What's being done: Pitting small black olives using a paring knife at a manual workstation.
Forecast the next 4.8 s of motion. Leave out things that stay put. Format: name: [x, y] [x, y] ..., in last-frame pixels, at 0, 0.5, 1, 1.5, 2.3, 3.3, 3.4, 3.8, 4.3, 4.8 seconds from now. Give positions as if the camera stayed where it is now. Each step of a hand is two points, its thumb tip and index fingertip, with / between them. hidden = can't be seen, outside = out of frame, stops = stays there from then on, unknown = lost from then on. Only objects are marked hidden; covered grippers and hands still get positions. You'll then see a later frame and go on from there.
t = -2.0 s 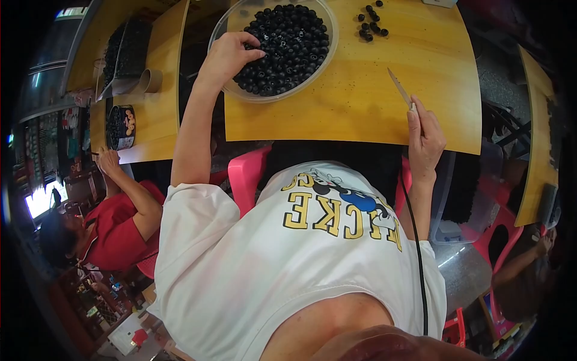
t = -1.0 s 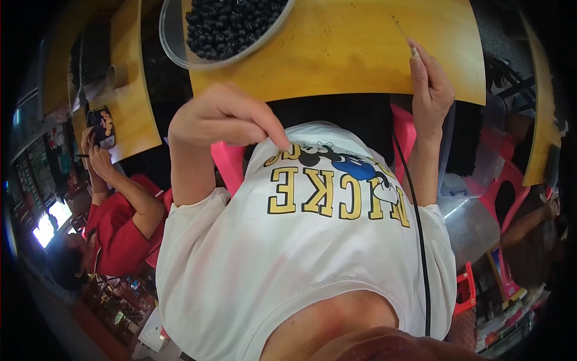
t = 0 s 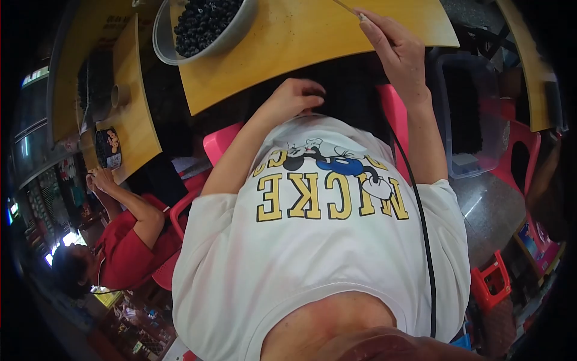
paring knife: [355, 14] [348, 12] [313, 21] [315, 27] [356, 12] [347, 7] [349, 7] outside [316, 25] [312, 24]
small black olives: hidden [306, 41] [301, 14] [305, 21] [238, 11] hidden hidden hidden hidden hidden
small black olive: hidden hidden hidden hidden hidden hidden [206, 12] [306, 5] [296, 12] [298, 15]
left hand: [320, 102]/[322, 98] [303, 47]/[300, 36] [287, 9]/[299, 6] [287, 19]/[299, 16] outside [209, 34]/[208, 24] [203, 16]/[204, 10] [293, 6]/outside [283, 14]/[291, 4] [283, 15]/[296, 10]
right hand: [365, 26]/[361, 13] [362, 25]/[354, 12] [325, 34]/[321, 2] [327, 38]/[321, 7] [363, 20]/[362, 7] [356, 15]/[354, 5] [357, 13]/[355, 2] [355, 9]/outside [325, 39]/[319, 9] [323, 36]/[318, 6]

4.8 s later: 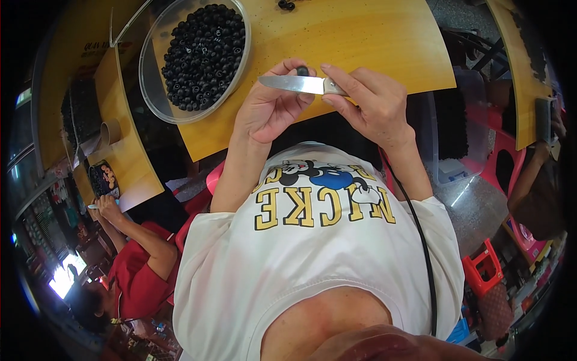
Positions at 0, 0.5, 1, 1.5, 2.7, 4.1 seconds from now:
paring knife: [318, 86] [356, 50] [350, 50] [350, 51] [320, 87] [352, 46]
small black olive: [302, 71] [300, 93] hidden hidden hidden hidden
small black olive: hidden hidden hidden [209, 59] [298, 71] hidden
left hand: [287, 73]/[299, 62] [287, 95]/[301, 75] [180, 79]/[188, 66] [209, 62]/[204, 59] [275, 73]/[292, 60] [206, 60]/[202, 50]
right hand: [328, 96]/[325, 67] [358, 60]/[358, 42] [355, 59]/[354, 45] [355, 61]/[355, 47] [331, 99]/[329, 67] [360, 55]/[359, 41]

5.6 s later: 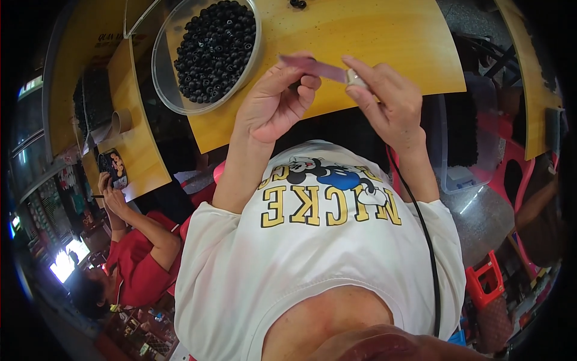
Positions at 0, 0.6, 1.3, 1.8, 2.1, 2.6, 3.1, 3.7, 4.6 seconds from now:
paring knife: [341, 75] [327, 82] [367, 48] [370, 49] [369, 49] [365, 53] [362, 58] [324, 80] [327, 83]
small black olive: hidden [307, 67] [294, 71] [220, 61] hidden hidden hidden hidden hidden
left hand: [290, 64]/[305, 56] [290, 67]/[295, 63] [283, 71]/[290, 62] [203, 57]/[211, 50] [220, 33]/[226, 34] [238, 34]/[237, 33] [287, 62]/[299, 52] [292, 60]/[303, 48] [289, 73]/[299, 59]
right hand: [352, 84]/[349, 56] [334, 95]/[335, 65] [373, 58]/[375, 43] [376, 57]/[374, 43] [376, 60]/[374, 46] [371, 62]/[371, 47] [368, 68]/[364, 48] [334, 92]/[332, 63] [335, 93]/[333, 63]

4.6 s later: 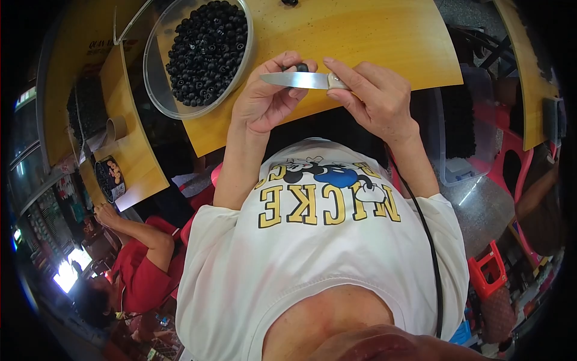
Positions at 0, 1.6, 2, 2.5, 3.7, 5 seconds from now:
paring knife: [322, 81] [386, 41] [378, 41] [375, 42] [372, 43] [334, 83]
small black olive: hidden hidden hidden hidden [284, 56] [318, 69]
left hand: [283, 73]/[293, 57] [182, 30]/[186, 19] [185, 37]/[183, 28] [211, 36]/[226, 25] [273, 65]/[287, 35] [304, 72]/[298, 66]
right hand: [331, 90]/[328, 61] [391, 50]/[388, 36] [384, 52]/[381, 38] [383, 53]/[379, 39] [379, 54]/[377, 39] [343, 96]/[344, 65]

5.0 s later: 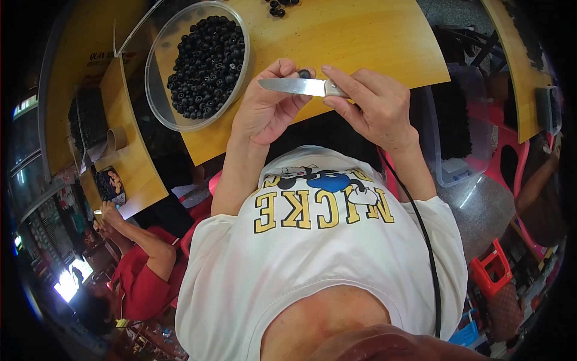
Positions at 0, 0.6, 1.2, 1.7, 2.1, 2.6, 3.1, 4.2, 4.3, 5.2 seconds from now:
paring knife: [319, 88] [358, 43] [352, 51] [347, 52] [345, 60] [319, 84] [317, 84] [345, 54] [343, 52] [315, 88]
small black olive: [304, 75] [294, 90] hidden hidden hidden hidden hidden hidden hidden hidden
small black olive: hidden hidden hidden [237, 50] [290, 62] [297, 64] [298, 72] hidden hidden hidden
left hand: [290, 79]/[285, 73] [282, 88]/[295, 75] [235, 57]/[232, 47] [224, 54]/[245, 37] [275, 65]/[290, 51] [279, 58]/[291, 54] [286, 78]/[288, 65] [230, 84]/[233, 70] [230, 81]/[232, 68] [275, 66]/[292, 55]
right hand: [329, 99]/[327, 69] [367, 55]/[365, 39] [359, 59]/[357, 46] [355, 61]/[354, 48] [351, 72]/[350, 54] [328, 97]/[326, 65] [325, 97]/[323, 67] [352, 61]/[350, 47] [352, 61]/[350, 47] [324, 102]/[324, 69]

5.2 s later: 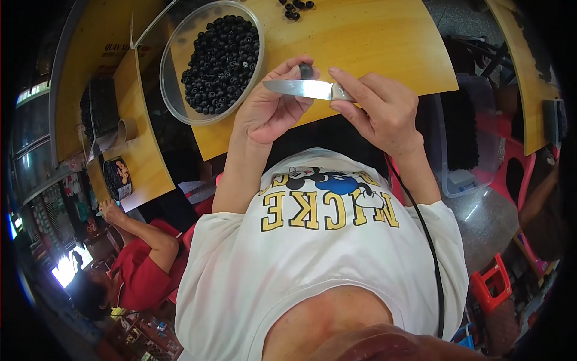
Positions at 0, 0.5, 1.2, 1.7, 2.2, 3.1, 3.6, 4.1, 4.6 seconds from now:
paring knife: [325, 90] [324, 90] [359, 55] [352, 60] [348, 62] [342, 50] [332, 61] [316, 84] [323, 81]
small black olive: [306, 70] [307, 76] [286, 80] [188, 81] hidden hidden hidden hidden hidden
small black olive: hidden hidden hidden hidden [249, 63] [318, 63] [325, 71] [316, 67] [309, 67]
left hand: [288, 67]/[305, 58] [287, 72]/[306, 69] [272, 79]/[289, 69] [174, 81]/[183, 64] [239, 64]/[238, 58] [300, 64]/[313, 54] [314, 69]/[318, 66] [306, 68]/[312, 59] [292, 69]/[304, 58]
right hand: [334, 105]/[335, 72] [333, 103]/[331, 73] [363, 66]/[365, 49] [358, 67]/[358, 53] [353, 69]/[352, 55] [348, 66]/[338, 51] [329, 81]/[329, 67] [333, 88]/[323, 65] [330, 92]/[333, 65]

